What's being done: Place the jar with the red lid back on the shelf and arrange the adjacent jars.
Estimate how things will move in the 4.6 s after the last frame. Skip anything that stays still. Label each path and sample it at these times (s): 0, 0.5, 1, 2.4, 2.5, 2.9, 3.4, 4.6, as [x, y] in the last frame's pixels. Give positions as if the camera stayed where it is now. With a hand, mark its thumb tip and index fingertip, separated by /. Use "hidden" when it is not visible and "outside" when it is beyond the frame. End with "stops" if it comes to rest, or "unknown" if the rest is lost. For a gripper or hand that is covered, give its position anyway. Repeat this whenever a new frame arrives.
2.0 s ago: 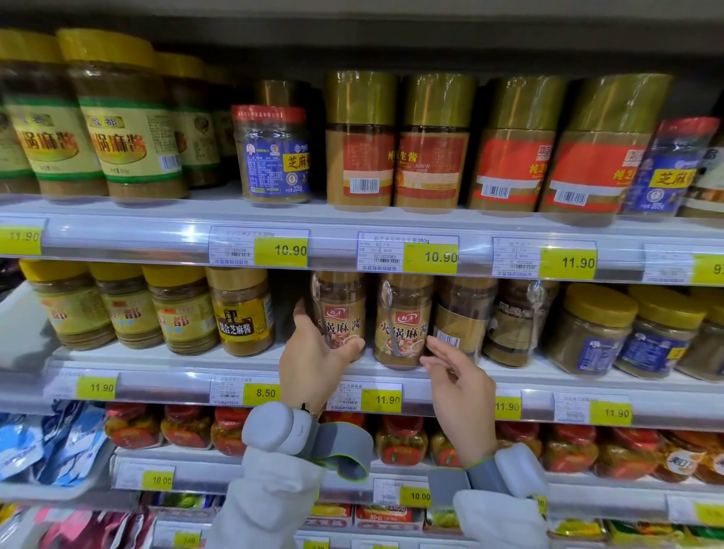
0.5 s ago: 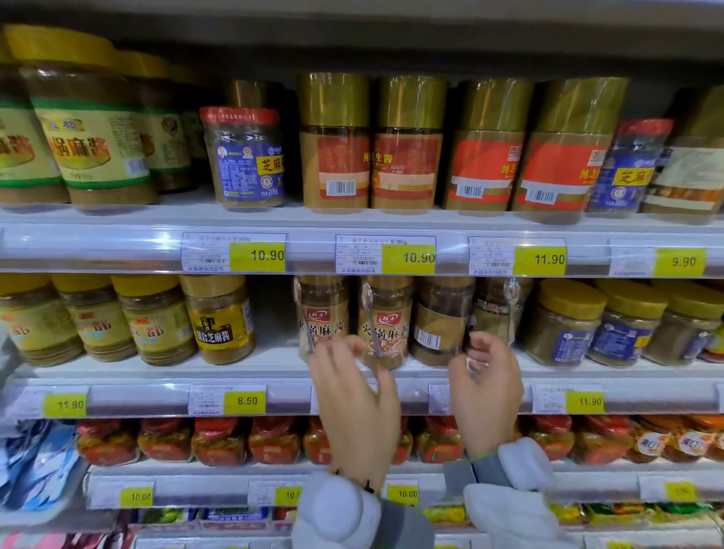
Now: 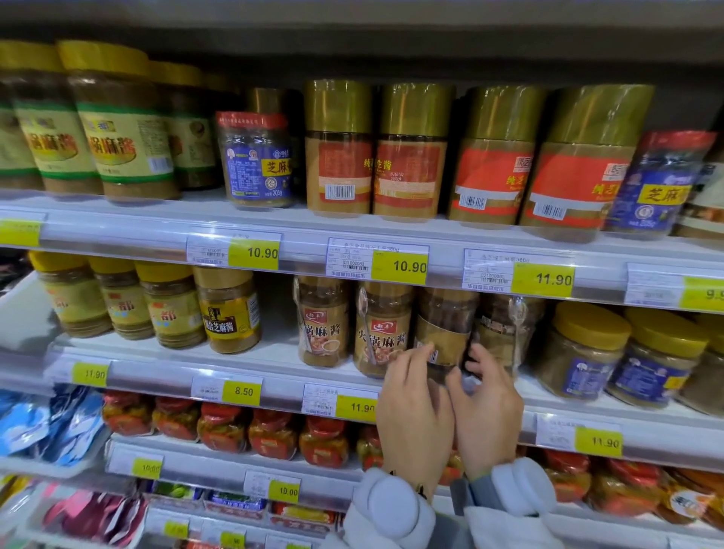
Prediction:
left hand: [436, 378]/[434, 346] [439, 379]/[417, 330] [430, 382]/[418, 331] [441, 385]/[420, 332] [436, 379]/[416, 331] [443, 379]/[419, 330] [446, 378]/[424, 334] [430, 376]/[413, 332]
right hand: [454, 370]/[472, 343] [459, 371]/[471, 341] [460, 373]/[469, 342] [463, 375]/[476, 344] [459, 371]/[473, 341] [462, 376]/[468, 348] [451, 384]/[473, 345] [448, 380]/[459, 341]

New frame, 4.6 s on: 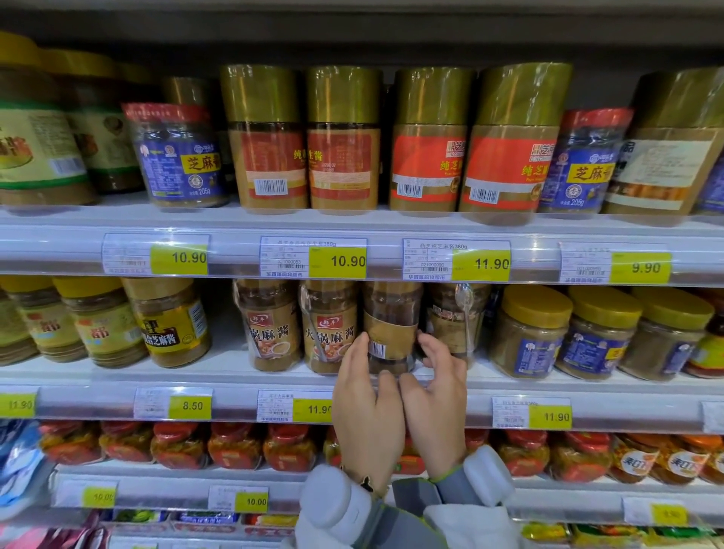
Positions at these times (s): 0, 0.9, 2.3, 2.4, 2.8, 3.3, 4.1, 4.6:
left hand: [383, 370]/[366, 327] [381, 371]/[368, 332] [372, 386]/[361, 337] [369, 385]/[360, 335] [369, 386]/[358, 336] [362, 388]/[357, 334] [357, 386]/[358, 337] [404, 397]/[407, 350]
right hand: [404, 372]/[413, 331] [412, 381]/[421, 333] [409, 388]/[417, 338] [414, 387]/[418, 338] [423, 387]/[423, 345] [422, 382]/[423, 349] [424, 385]/[423, 353] [478, 373]/[477, 350]

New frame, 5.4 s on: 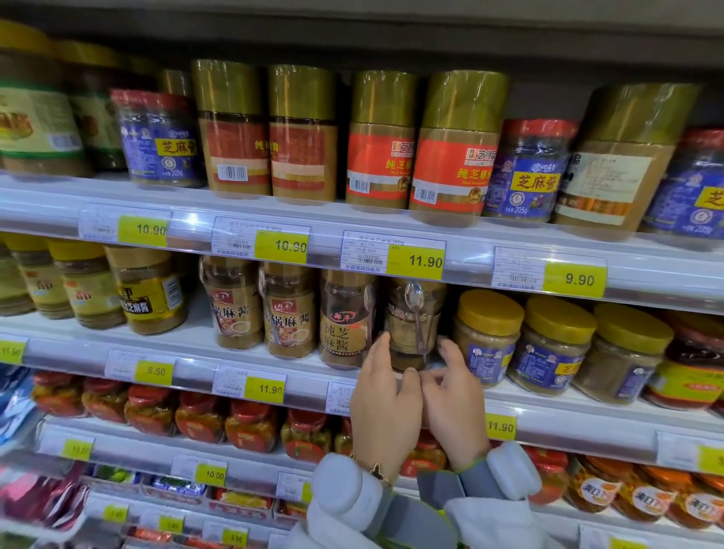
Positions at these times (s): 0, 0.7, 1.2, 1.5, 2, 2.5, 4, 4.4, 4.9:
left hand: [407, 363]/[387, 324] [409, 375]/[393, 329] [401, 361]/[387, 322] [404, 369]/[389, 323] [399, 371]/[388, 327] [393, 369]/[384, 330] [384, 376]/[384, 326] [389, 381]/[384, 330] [392, 379]/[382, 330]
right hand: [423, 373]/[434, 333] [433, 364]/[436, 324] [438, 376]/[441, 338] [431, 375]/[438, 333] [408, 365]/[429, 322] [420, 373]/[440, 326] [420, 376]/[432, 331] [416, 369]/[431, 323] [413, 368]/[432, 322]

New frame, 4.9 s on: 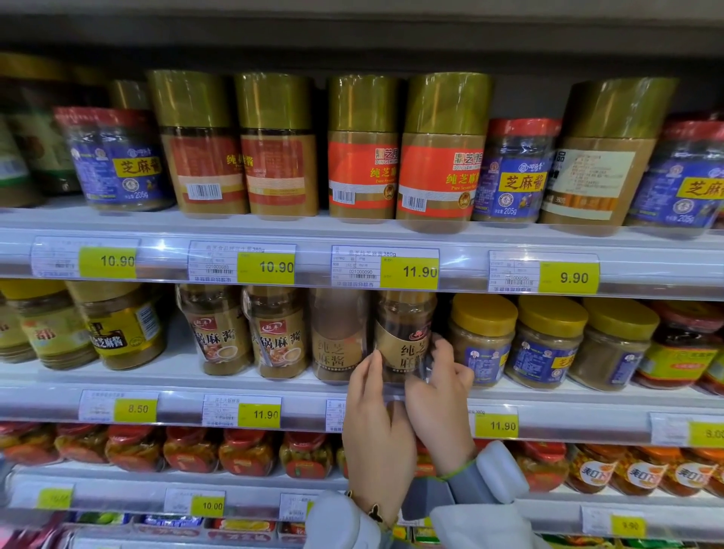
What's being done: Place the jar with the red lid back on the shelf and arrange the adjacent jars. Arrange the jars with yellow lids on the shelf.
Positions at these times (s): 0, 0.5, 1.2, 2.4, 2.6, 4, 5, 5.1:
left hand: [392, 391]/[378, 341] [394, 396]/[376, 344] [387, 396]/[376, 342] [422, 409]/[437, 377] [467, 392]/[465, 348] [518, 322]/[453, 288] [516, 313]/[472, 306] [512, 316]/[475, 315]
right hand: [412, 376]/[426, 327] [416, 385]/[429, 332] [417, 386]/[424, 342] [489, 402]/[484, 359] [507, 400]/[504, 366] [539, 403]/[537, 388] [545, 407]/[535, 391] [545, 407]/[533, 389]

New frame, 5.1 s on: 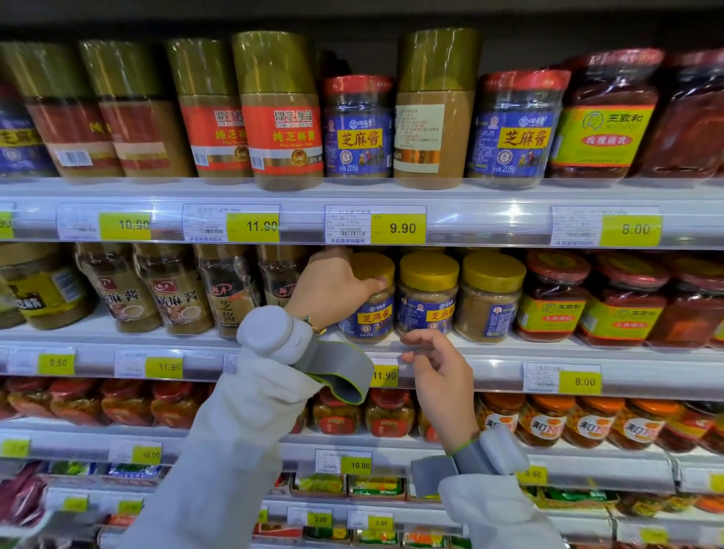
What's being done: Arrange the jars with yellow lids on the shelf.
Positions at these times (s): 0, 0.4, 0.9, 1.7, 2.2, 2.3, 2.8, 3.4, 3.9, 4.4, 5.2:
left hand: [384, 273]/[353, 273] [392, 276]/[335, 252] [388, 278]/[337, 252] [386, 303]/[328, 269] [390, 321]/[328, 306] [390, 322]/[331, 309] [413, 310]/[365, 276] [455, 274]/[395, 247] [459, 283]/[406, 260] [453, 278]/[408, 269] [449, 280]/[421, 264]
right hand: [417, 356]/[401, 340] [414, 356]/[400, 340] [414, 354]/[400, 338] [411, 354]/[401, 339] [416, 357]/[402, 342] [416, 358]/[402, 342] [437, 349]/[420, 335] [444, 350]/[444, 321] [445, 352]/[445, 323] [456, 356]/[448, 329] [460, 346]/[453, 319]

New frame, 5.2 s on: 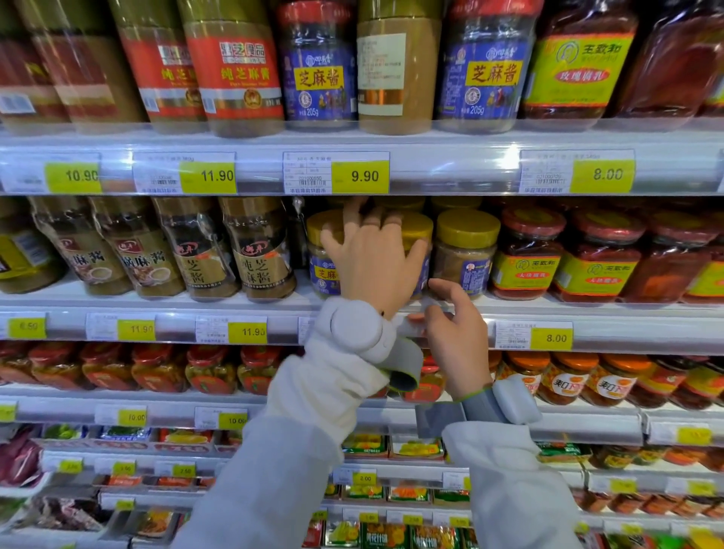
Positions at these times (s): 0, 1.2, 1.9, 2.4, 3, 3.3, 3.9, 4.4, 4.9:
left hand: [419, 236]/[393, 221] [399, 310]/[379, 268] [466, 302]/[442, 262] [466, 305]/[438, 271] [447, 313]/[431, 274] [456, 306]/[435, 270] [496, 242]/[438, 207] [494, 227]/[434, 200] [495, 230]/[431, 204]
right hand: [430, 304]/[424, 277] [428, 313]/[426, 273] [483, 311]/[489, 269] [481, 311]/[488, 265] [469, 311]/[495, 263] [471, 310]/[491, 265] [481, 328]/[484, 287] [490, 320]/[490, 288] [490, 323]/[490, 287]

